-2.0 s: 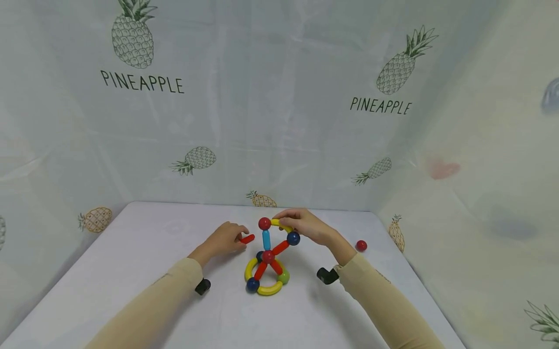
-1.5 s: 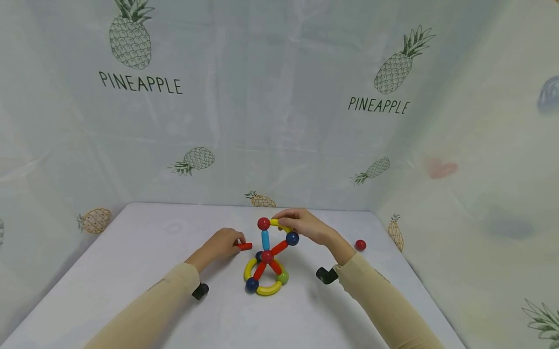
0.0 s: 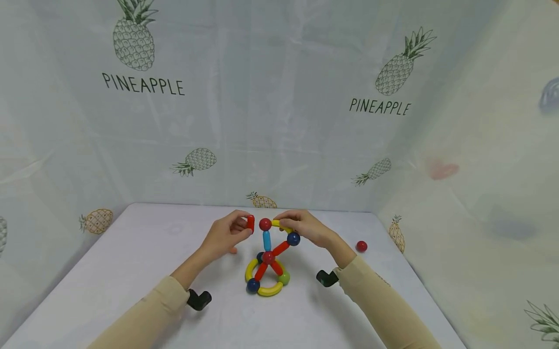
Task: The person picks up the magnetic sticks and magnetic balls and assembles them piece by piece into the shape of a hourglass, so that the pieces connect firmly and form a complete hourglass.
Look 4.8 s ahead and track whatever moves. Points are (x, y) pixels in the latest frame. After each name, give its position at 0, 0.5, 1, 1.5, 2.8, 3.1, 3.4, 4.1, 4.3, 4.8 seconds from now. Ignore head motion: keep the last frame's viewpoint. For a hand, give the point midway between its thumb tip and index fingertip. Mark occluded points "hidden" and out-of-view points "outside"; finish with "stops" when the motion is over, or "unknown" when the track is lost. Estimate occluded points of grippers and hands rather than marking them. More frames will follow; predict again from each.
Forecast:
red straight magnetic stick: (251, 225) (266, 237) (271, 244) stops
yellow curved magnetic stick: (282, 225) (282, 225) (282, 225) (282, 225) (278, 223) (276, 223) (274, 222) (271, 223) stops
left hand: (252, 228) (268, 240) (273, 248) (273, 248) (268, 227) (266, 229) (265, 230) (264, 224) (264, 225) (264, 231)
right hand: (278, 223) (280, 223) (280, 222) (280, 223) (278, 222) (277, 222) (274, 221) (279, 222) (281, 221) (292, 225)

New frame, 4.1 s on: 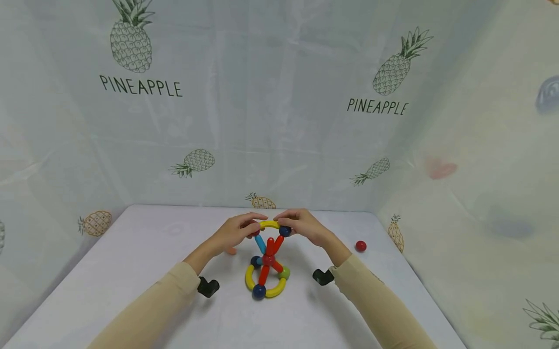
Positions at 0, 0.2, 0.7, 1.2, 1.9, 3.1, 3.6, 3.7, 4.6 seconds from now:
red magnetic ball: (361, 246) (361, 246) (361, 246) (360, 246) (359, 246) (280, 231) (272, 234) stops
right hand: (277, 222) (279, 221) (290, 225) (343, 233) (360, 249) (281, 234) (271, 237) stops

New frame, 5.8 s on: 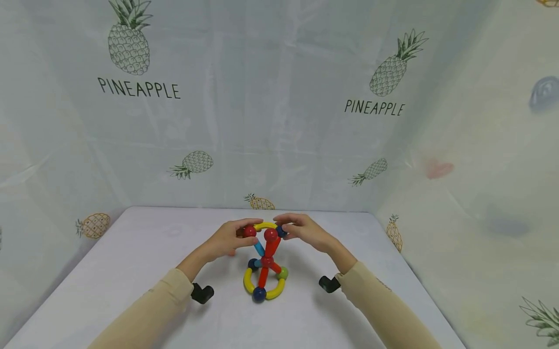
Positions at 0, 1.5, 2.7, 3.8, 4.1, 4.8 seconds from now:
left hand: (261, 234) (233, 241) (226, 254) (235, 246) (230, 252) (237, 243)

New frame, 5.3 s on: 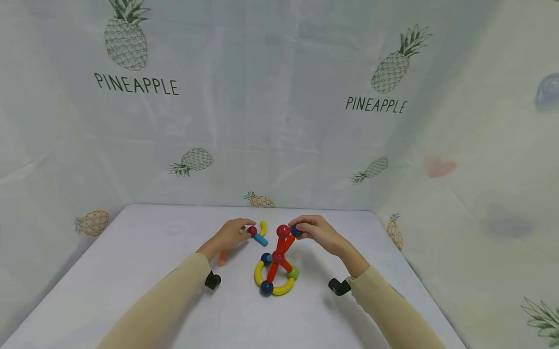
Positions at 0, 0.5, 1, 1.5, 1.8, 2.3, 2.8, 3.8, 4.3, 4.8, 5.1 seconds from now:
blue stick with red ball: (257, 236) (257, 237) (253, 235) (262, 235) (265, 237) (271, 235) stops
left hand: (252, 233) (252, 240) (249, 234) (259, 230) (262, 230) (271, 227) (271, 227) (270, 228) (269, 228) (258, 227) (259, 229)
right hand: (295, 228) (294, 227) (294, 227) (293, 226) (293, 226) (292, 225) (287, 224) stops

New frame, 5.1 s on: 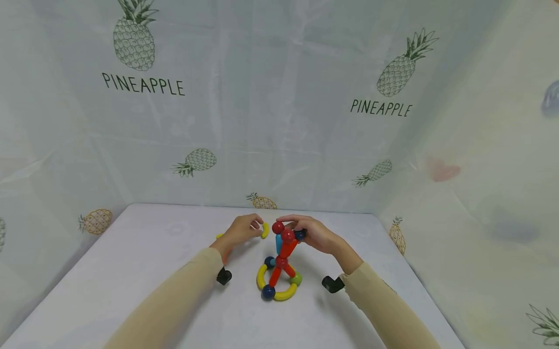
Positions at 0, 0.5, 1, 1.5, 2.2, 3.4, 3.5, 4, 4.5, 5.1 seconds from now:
yellow curved magnetic stick: (266, 230) (267, 228) (261, 233) (259, 212) (265, 209) (277, 212) (277, 211) (282, 212) (286, 217) (286, 223)
left hand: (262, 231) (264, 235) (258, 237) (256, 213) (264, 207) (275, 212) (275, 212) (280, 214) (283, 218) (283, 224)
right hand: (287, 227) (287, 227) (287, 227) (287, 227) (287, 226) (297, 232) stops

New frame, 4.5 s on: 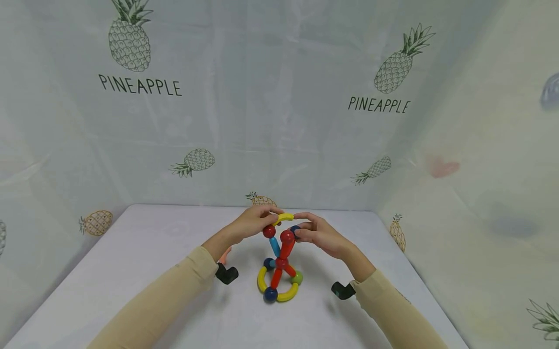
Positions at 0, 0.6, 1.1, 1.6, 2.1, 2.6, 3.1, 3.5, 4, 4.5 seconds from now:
peach curved magnetic stick: (224, 255) (224, 255) (224, 255) (224, 255) (224, 255) (224, 255) (224, 255) (224, 255) (228, 246) (251, 222)
left hand: (282, 217) (282, 223) (281, 224) (275, 226) (274, 227) (268, 224) (228, 244) (226, 252) (231, 242) (253, 217)

